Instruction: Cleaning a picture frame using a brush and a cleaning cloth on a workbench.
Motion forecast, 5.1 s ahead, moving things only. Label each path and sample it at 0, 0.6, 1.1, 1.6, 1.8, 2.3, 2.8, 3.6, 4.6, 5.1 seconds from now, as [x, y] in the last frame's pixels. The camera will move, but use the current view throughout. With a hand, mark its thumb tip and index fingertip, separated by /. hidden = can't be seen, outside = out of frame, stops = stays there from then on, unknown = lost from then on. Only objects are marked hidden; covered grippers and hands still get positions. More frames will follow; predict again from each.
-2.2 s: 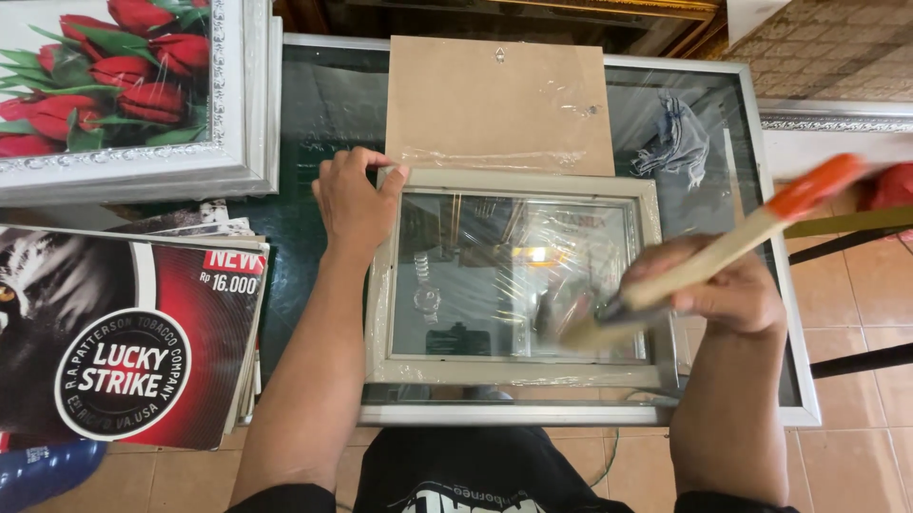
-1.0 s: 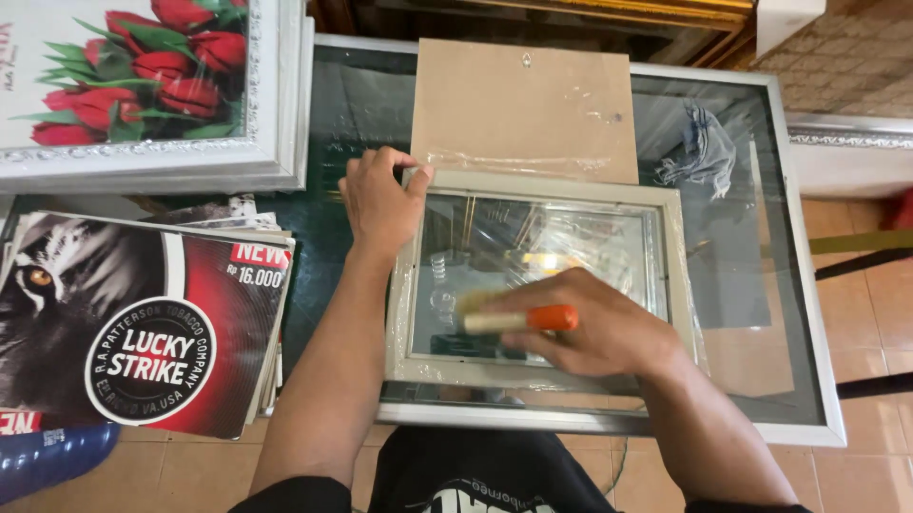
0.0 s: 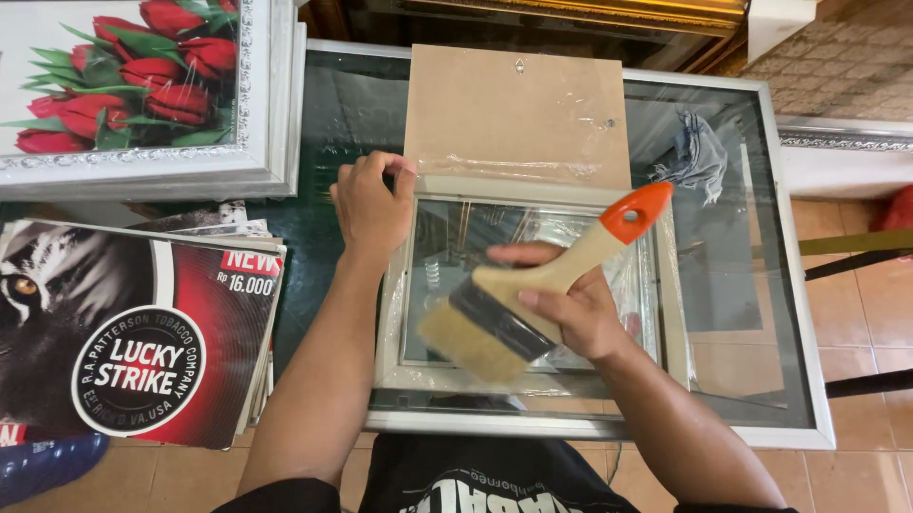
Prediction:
wide wooden paintbrush with orange handle tip: [535, 289] [626, 288] [552, 261] [591, 256] [615, 254] [694, 200] [617, 221] [621, 277] [586, 234] [522, 250]
right hand: [522, 310]/[492, 266] [611, 301]/[597, 290] [544, 263]/[541, 232] [573, 260]/[559, 245] [600, 260]/[587, 246] [686, 196]/[688, 173] [621, 233]/[604, 211] [624, 301]/[598, 264] [562, 253]/[555, 220] [503, 271]/[496, 241]

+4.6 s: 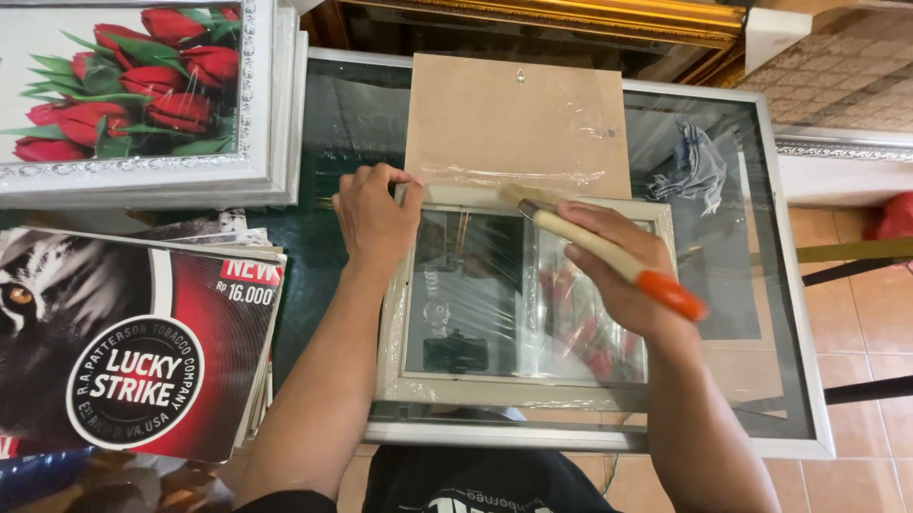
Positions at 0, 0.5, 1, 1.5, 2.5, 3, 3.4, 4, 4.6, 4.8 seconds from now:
wide wooden paintbrush with orange handle tip: [588, 241] [524, 256] [546, 369] [508, 282] [604, 238] [454, 193] [588, 231] [426, 223] [467, 264] [449, 225]
left hand: [417, 187]/[408, 185] [409, 177]/[406, 185] [409, 170]/[401, 173] [521, 260]/[527, 241] [616, 250]/[623, 223] [460, 208]/[465, 188] [602, 242]/[611, 216] [444, 234]/[451, 218] [481, 276]/[488, 260] [476, 243]/[477, 223]
right hand: [564, 259]/[557, 226] [505, 277]/[498, 247] [557, 366]/[521, 352] [563, 230]/[576, 214] [665, 208]/[667, 203] [657, 200]/[663, 199] [655, 222]/[664, 197] [653, 216]/[661, 193] stops

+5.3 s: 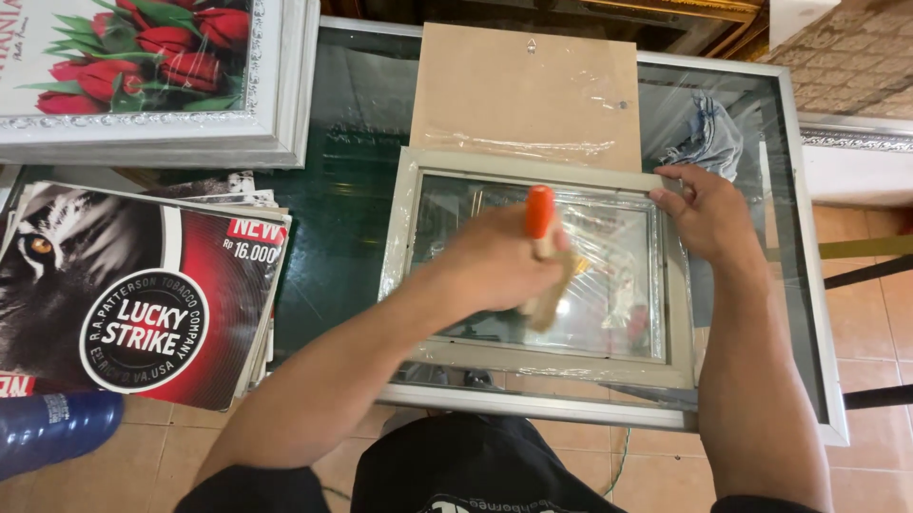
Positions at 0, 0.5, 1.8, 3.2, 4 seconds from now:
wide wooden paintbrush with orange handle tip: [545, 261] [626, 289] [503, 296] [641, 225] [610, 213]
left hand: [548, 265]/[555, 256] [633, 303]/[640, 279] [518, 309]/[498, 314] [643, 237]/[631, 239] [608, 219]/[591, 183]
right hand: [658, 199]/[662, 176] [657, 199]/[661, 176] [656, 199]/[658, 176] [660, 205]/[665, 177] [611, 263]/[610, 249]

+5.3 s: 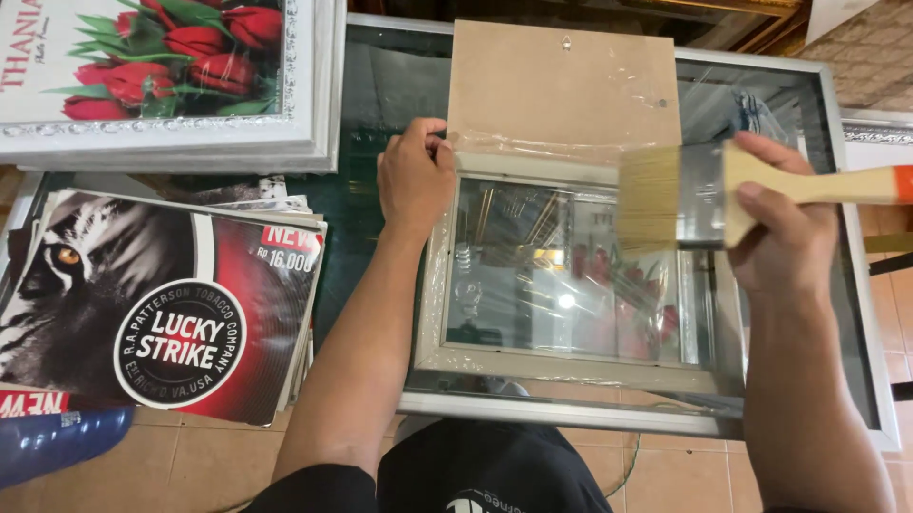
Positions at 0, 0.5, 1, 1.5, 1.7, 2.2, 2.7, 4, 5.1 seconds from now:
wide wooden paintbrush with orange handle tip: [756, 191] [639, 199] [532, 227] [785, 260] [525, 289] [809, 258] [764, 379] [540, 216] [690, 304]
left hand: [442, 151]/[444, 128] [448, 149]/[441, 133] [448, 144]/[443, 132] [446, 144]/[442, 132] [451, 143]/[444, 134] [452, 144]/[441, 129] [460, 150]/[442, 128] [456, 146]/[447, 133] [458, 142]/[447, 135]
right hand: [745, 198]/[743, 143] [610, 205]/[607, 161] [522, 234]/[526, 187] [745, 262]/[761, 216] [512, 292]/[512, 239] [783, 269]/[805, 217] [765, 391]/[714, 365] [538, 246]/[515, 215] [655, 313]/[645, 269]

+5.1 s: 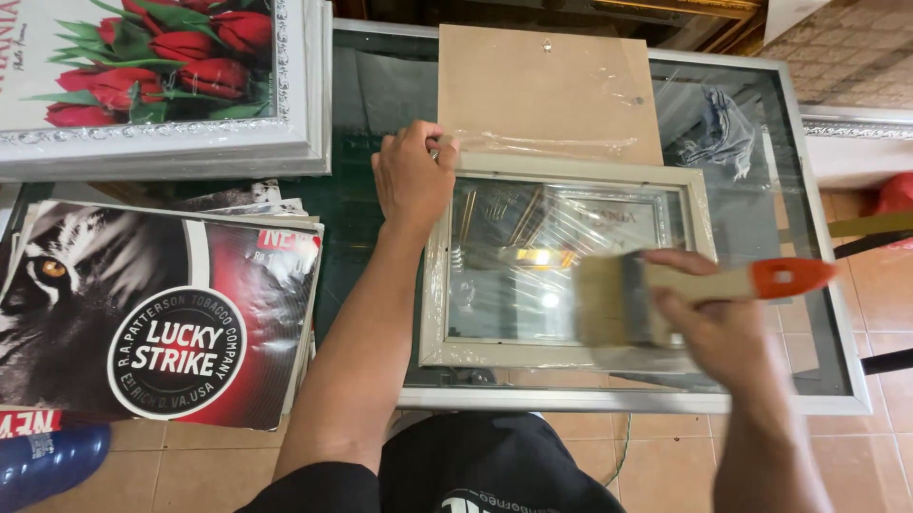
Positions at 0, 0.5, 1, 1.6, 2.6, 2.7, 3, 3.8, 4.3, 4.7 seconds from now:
wide wooden paintbrush with orange handle tip: [682, 291] [506, 247] [623, 188] [800, 190] [646, 225] [650, 290] [641, 227] [554, 358] [544, 362] [536, 225]
left hand: [453, 145]/[441, 139] [447, 142]/[439, 140] [437, 144]/[439, 137] [445, 145]/[437, 136] [460, 157]/[436, 142] [461, 158]/[436, 142] [460, 157]/[437, 142] [448, 154]/[437, 143] [423, 142]/[429, 129] [543, 191]/[562, 165]
right hand: [649, 301]/[638, 260] [493, 256]/[492, 212] [600, 194]/[599, 152] [776, 197]/[784, 156] [635, 244]/[615, 221] [642, 307]/[604, 287] [623, 252]/[599, 224] [559, 353]/[518, 338] [535, 366]/[503, 373] [533, 252]/[557, 200]

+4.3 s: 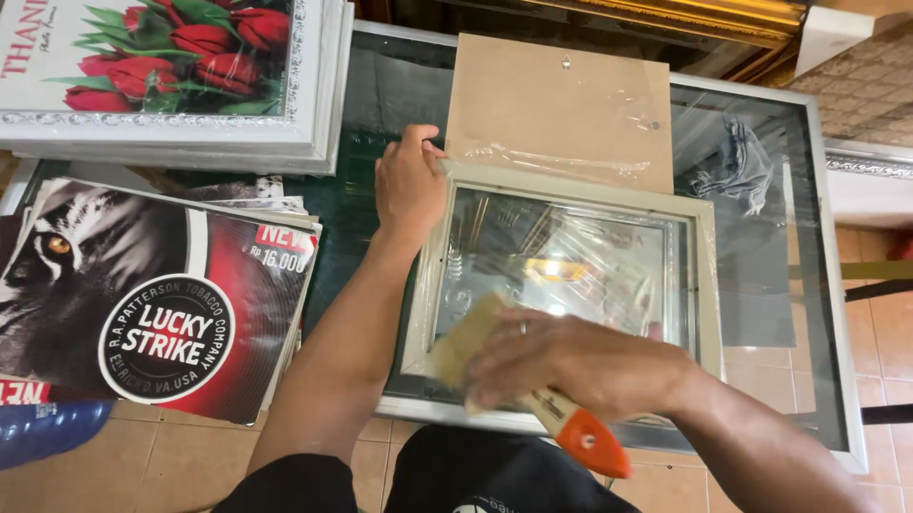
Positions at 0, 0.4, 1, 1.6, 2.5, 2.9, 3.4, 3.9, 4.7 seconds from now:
wide wooden paintbrush with orange handle tip: [521, 382] [530, 241] [611, 220] [438, 178] [424, 217] [665, 314] [456, 276] [503, 196] [565, 199]
left hand: [428, 148]/[436, 136] [535, 209]/[560, 183] [627, 232]/[621, 202] [451, 185]/[465, 168] [455, 239]/[462, 216] [668, 330]/[671, 304] [459, 301]/[453, 256] [436, 171]/[444, 160] [448, 168]/[448, 163]
right hand: [512, 384]/[478, 389] [527, 267]/[555, 217] [746, 176]/[700, 176] [684, 198]/[682, 197] [680, 195]/[681, 196] [680, 194]/[683, 194] [651, 232]/[663, 197] [519, 221]/[509, 193] [539, 207]/[549, 156]

